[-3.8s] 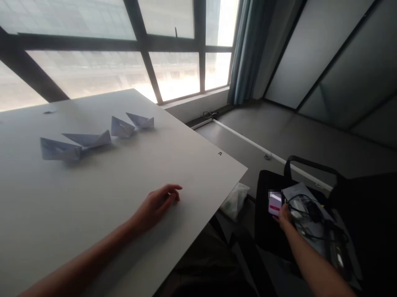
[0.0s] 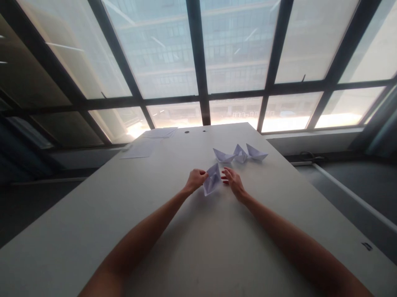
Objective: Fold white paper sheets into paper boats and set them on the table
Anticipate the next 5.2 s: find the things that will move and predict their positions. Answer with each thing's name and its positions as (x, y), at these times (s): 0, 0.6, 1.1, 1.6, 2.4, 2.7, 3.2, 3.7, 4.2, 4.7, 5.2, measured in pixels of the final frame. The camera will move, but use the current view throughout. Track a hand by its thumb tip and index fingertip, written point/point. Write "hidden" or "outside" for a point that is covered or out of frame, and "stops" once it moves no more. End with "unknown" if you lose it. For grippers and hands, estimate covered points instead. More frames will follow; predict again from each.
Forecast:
white paper boat: (212, 180) (214, 196) (212, 197) (206, 184) (207, 190) (212, 181) (215, 195) (214, 198) (212, 183) (209, 194) (214, 206)
left hand: (207, 174)/(207, 180) (214, 187)/(214, 184) (209, 182)/(212, 182) (195, 173)/(197, 172) (201, 178)/(202, 178) (201, 177)/(200, 184) (208, 184)/(209, 182) (208, 182)/(212, 181) (196, 176)/(200, 174) (187, 180)/(184, 172) (216, 208)/(222, 194)
right hand: (224, 172)/(221, 170) (217, 182)/(215, 186) (215, 182)/(213, 185) (214, 188)/(217, 171) (220, 181)/(214, 176) (218, 180)/(220, 172) (222, 178)/(222, 179) (219, 179)/(222, 182) (234, 171)/(232, 173) (236, 170)/(235, 171) (229, 175)/(231, 179)

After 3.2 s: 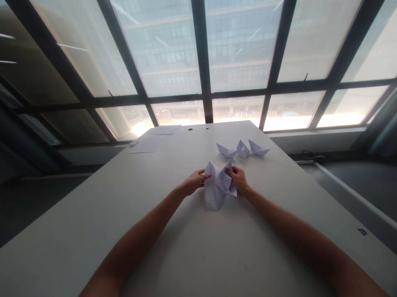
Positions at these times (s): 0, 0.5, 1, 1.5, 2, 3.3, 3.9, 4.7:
white paper boat: (219, 186) (218, 189) (216, 175) (212, 186) (216, 198) (220, 200) (207, 192) (194, 193)
left hand: (212, 175)/(213, 174) (212, 173)/(216, 173) (201, 167)/(205, 167) (192, 172)/(189, 165) (220, 197)/(225, 185) (215, 207)/(218, 183) (206, 182)/(206, 172) (203, 184)/(204, 173)
right hand: (225, 170)/(225, 171) (223, 171)/(225, 174) (237, 164)/(235, 167) (239, 163)/(237, 165) (232, 169)/(234, 172) (221, 181)/(221, 174) (203, 205)/(207, 185) (211, 192)/(209, 186)

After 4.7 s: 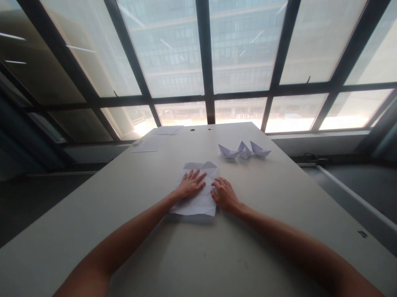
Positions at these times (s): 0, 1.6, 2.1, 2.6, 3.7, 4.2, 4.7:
white paper boat: (197, 191) (166, 184) stops
white paper boat: (228, 153) (228, 153) (231, 149) (230, 150) (223, 177) (224, 172) (221, 162)
left hand: (205, 183)/(206, 173) (220, 155)/(221, 157) (225, 147)/(228, 149) (224, 150)/(226, 151) (215, 178)/(222, 168) (217, 174)/(216, 162) (219, 173)/(206, 157)
right hand: (213, 191)/(211, 186) (221, 180)/(217, 179) (220, 180)/(215, 180) (218, 182)/(212, 182) (230, 166)/(230, 171) (240, 163)/(243, 168) (229, 167)/(228, 169)

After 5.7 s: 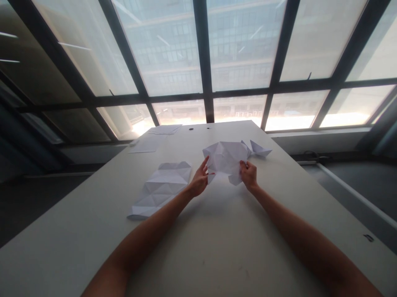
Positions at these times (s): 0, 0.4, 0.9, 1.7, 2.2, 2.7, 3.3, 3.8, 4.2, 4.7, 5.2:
white paper boat: (161, 191) (161, 191) (161, 191) (173, 180) (180, 192) (180, 227) stops
white paper boat: (226, 161) (226, 163) (223, 163) (218, 166) (227, 155) (203, 169) (197, 188) (179, 181) (175, 188) (172, 188) (179, 191)
left hand: (215, 175)/(209, 156) (211, 169)/(206, 159) (203, 164)/(205, 162) (182, 178)/(181, 168) (189, 189)/(189, 178) (176, 175)/(183, 175) (179, 176)/(178, 176) (156, 184)/(156, 182) (157, 185)/(162, 175) (176, 206)/(191, 181) (169, 213)/(181, 190)
right hand: (241, 161)/(243, 168) (242, 160)/(244, 167) (245, 159)/(246, 166) (241, 162)/(240, 166) (250, 156)/(249, 159) (232, 164)/(232, 165) (232, 172)/(230, 171) (211, 154)/(211, 155) (197, 162)/(196, 163) (199, 168)/(198, 166) (187, 190)/(193, 177)

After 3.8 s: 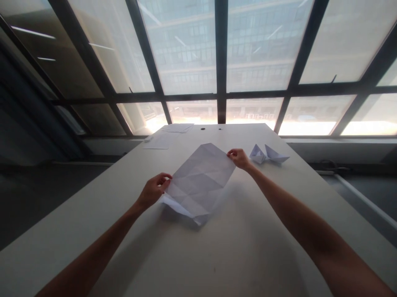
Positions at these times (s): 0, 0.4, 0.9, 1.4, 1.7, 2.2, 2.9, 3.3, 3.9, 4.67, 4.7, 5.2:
white paper boat: (202, 181) (191, 187) (191, 185) (198, 190) (197, 191) (195, 190) (199, 188) stops
white paper boat: (257, 154) (257, 154) (257, 154) (257, 154) (257, 154) (257, 154) (257, 154) (260, 153) (226, 181) (237, 185) (237, 185) (234, 176)
left hand: (173, 182)/(173, 179) (175, 183)/(179, 173) (191, 205)/(205, 181) (184, 212)/(195, 189) (198, 176)/(197, 168) (198, 177)/(197, 168) (221, 167)/(225, 166) (219, 164)/(222, 164) (227, 167)/(230, 168) (235, 173)/(236, 178) (234, 173)/(235, 179) (228, 166)/(231, 167)
right hand: (227, 156)/(227, 157) (211, 163)/(210, 164) (213, 169)/(212, 166) (201, 190)/(207, 177) (200, 191)/(205, 178) (186, 219)/(185, 207) (232, 180)/(228, 171) (261, 161)/(257, 158) (230, 187)/(228, 187) (243, 173)/(242, 177) (244, 172)/(243, 176) (252, 169)/(252, 172)

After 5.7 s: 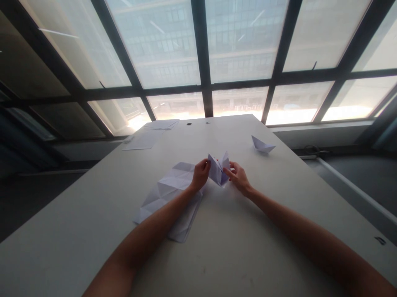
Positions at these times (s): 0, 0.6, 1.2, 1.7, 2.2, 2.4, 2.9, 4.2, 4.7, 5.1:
white paper boat: (219, 169) (223, 167) (222, 163) (217, 162) (219, 157) (219, 160) (227, 172) (222, 161) (226, 162) (228, 160)
left hand: (212, 161)/(215, 162) (211, 161)/(215, 159) (219, 168)/(219, 170) (215, 165)/(215, 167) (214, 164)/(213, 164) (213, 166)/(213, 164) (216, 172)/(218, 172) (205, 156)/(208, 161) (217, 168)/(218, 164) (216, 174)/(216, 161)
right hand: (224, 169)/(224, 165) (234, 164)/(232, 170) (232, 164)/(232, 165) (226, 173)/(225, 173) (241, 163)/(240, 165) (237, 166)/(239, 164) (234, 165)/(235, 170) (238, 161)/(239, 165) (239, 160)/(240, 166) (248, 156)/(248, 160)

